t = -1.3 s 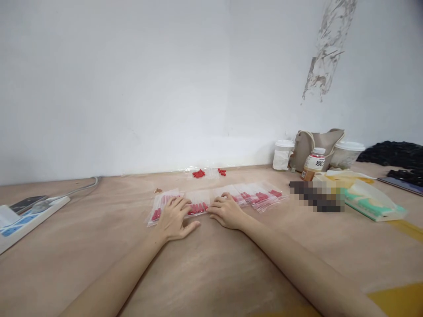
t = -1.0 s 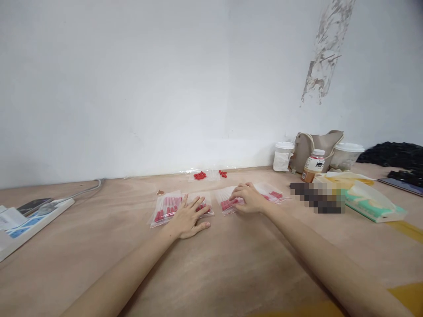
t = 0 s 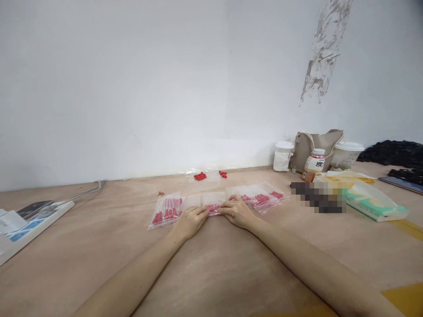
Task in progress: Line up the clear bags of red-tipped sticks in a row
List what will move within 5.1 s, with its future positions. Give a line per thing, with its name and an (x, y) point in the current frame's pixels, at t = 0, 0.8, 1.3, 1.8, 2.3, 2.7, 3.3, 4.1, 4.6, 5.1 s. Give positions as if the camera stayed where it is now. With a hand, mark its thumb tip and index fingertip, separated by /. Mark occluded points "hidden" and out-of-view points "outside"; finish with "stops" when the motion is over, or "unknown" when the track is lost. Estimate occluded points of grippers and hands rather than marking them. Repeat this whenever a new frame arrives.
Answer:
clear bag of red-tipped sticks: (213, 203) (215, 204) (213, 202) (215, 204) (214, 204) (196, 208) stops
clear bag of red-tipped sticks: (238, 193) (238, 193) (238, 193) (238, 193) (238, 193) (239, 197) (227, 200) stops
left hand: (208, 214)/(211, 212) (207, 215)/(207, 217) (208, 215)/(208, 218) (207, 214)/(205, 220) (200, 212)/(208, 211) (179, 219)/(187, 216) (224, 213)/(226, 212) (218, 210)/(218, 214) (220, 210)/(218, 216) (224, 212)/(224, 213)
right hand: (222, 210)/(217, 212) (232, 209)/(233, 213) (212, 213)/(213, 216) (228, 207)/(230, 212) (226, 215)/(227, 215) (247, 210)/(238, 202) (232, 210)/(226, 209) (245, 204)/(248, 210) (241, 206)/(243, 210) (230, 209)/(231, 212)

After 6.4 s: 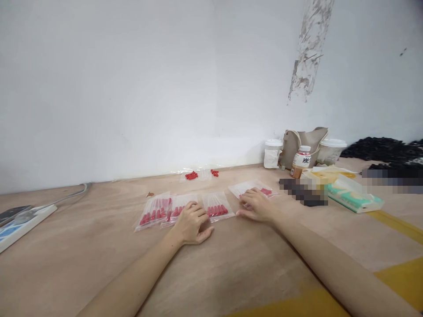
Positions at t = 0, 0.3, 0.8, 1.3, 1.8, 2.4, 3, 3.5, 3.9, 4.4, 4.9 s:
clear bag of red-tipped sticks: (216, 206) (219, 207) (200, 208) (195, 205) (195, 205) (195, 205) (195, 205) (195, 205) (195, 205) (195, 205) hidden
clear bag of red-tipped sticks: (243, 191) (246, 194) (238, 193) (226, 199) (224, 200) (223, 200) (220, 199) (224, 200) (224, 200) (213, 196) (199, 206)
clear bag of red-tipped sticks: hidden hidden hidden (247, 191) (247, 191) (247, 191) (247, 191) (247, 191) (247, 191) (246, 194) (235, 201)
left hand: (213, 225)/(209, 222) (213, 214)/(213, 203) (192, 215)/(194, 206) (223, 216)/(225, 210) (217, 210)/(219, 212) (215, 209)/(213, 216) (219, 210)/(215, 215) (218, 210)/(215, 216) (217, 210)/(217, 212) (201, 205)/(208, 198) (195, 221)/(199, 214)
right hand: (238, 213)/(242, 207) (256, 205)/(249, 192) (244, 197)/(235, 196) (239, 207)/(234, 207) (237, 205)/(238, 208) (239, 205)/(242, 209) (220, 210)/(222, 212) (238, 204)/(240, 208) (236, 207)/(241, 207) (257, 209)/(246, 199) (239, 209)/(230, 207)

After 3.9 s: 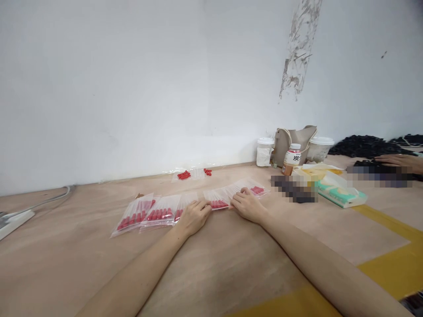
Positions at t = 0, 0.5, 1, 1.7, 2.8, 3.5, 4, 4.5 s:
clear bag of red-tipped sticks: (217, 200) (206, 196) (191, 207) (185, 206) stops
clear bag of red-tipped sticks: (237, 190) (238, 194) (226, 201) (221, 200) (222, 200) (217, 200) (221, 202) (223, 205)
left hand: (210, 210)/(210, 212) (193, 205)/(200, 198) (187, 222)/(192, 215) (216, 210)/(215, 214) (215, 209)/(212, 214) (213, 209)/(212, 215) (213, 211)/(211, 217) (222, 220)/(224, 209)
right hand: (230, 206)/(234, 206) (250, 207)/(239, 198) (232, 209)/(224, 206) (239, 209)/(227, 199) (231, 207)/(231, 209) (222, 210)/(225, 212) (240, 204)/(241, 207) (259, 197)/(251, 189)

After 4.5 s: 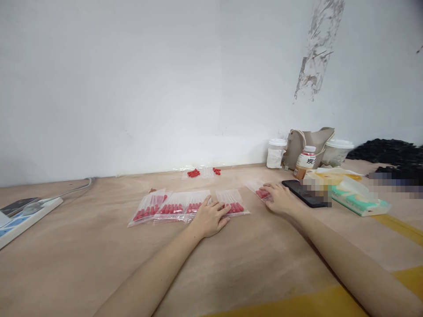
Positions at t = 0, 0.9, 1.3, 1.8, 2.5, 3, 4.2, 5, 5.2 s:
clear bag of red-tipped sticks: (232, 203) (252, 197) stops
clear bag of red-tipped sticks: (260, 191) (224, 199) (224, 199) (224, 198) (225, 200) (225, 200) (224, 200) (226, 201) (235, 194)
left hand: (230, 218)/(233, 208) (217, 209)/(220, 200) (219, 215)/(222, 206) (220, 209)/(220, 212) (216, 210)/(218, 212) (215, 208)/(216, 213) (217, 209)/(220, 213) (224, 214)/(226, 214) (211, 225)/(213, 197)
right hand: (268, 199)/(260, 190) (228, 197)/(223, 193) (240, 210)/(233, 198) (238, 207)/(235, 209) (241, 206)/(238, 210) (238, 207)/(237, 209) (230, 208)/(229, 209) (232, 207)/(227, 204) (245, 198)/(237, 192)

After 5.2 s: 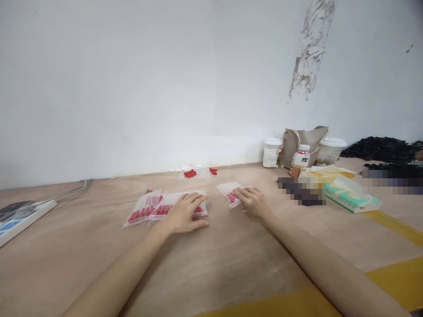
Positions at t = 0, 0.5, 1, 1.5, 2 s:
clear bag of red-tipped sticks: hidden hidden (193, 215) (201, 199) (218, 203)
clear bag of red-tipped sticks: (194, 203) (195, 204) (195, 203) (237, 185) (241, 197)
clear bag of red-tipped sticks: (231, 194) (252, 196) (247, 196) (247, 196) hidden
left hand: (207, 225)/(209, 198) (173, 223)/(179, 207) (174, 212)/(179, 207) (203, 201)/(209, 197) (199, 219)/(201, 205)
right hand: (241, 197)/(233, 192) (256, 209)/(250, 201) (204, 204)/(202, 207) (247, 185)/(246, 188) (246, 202)/(247, 202)

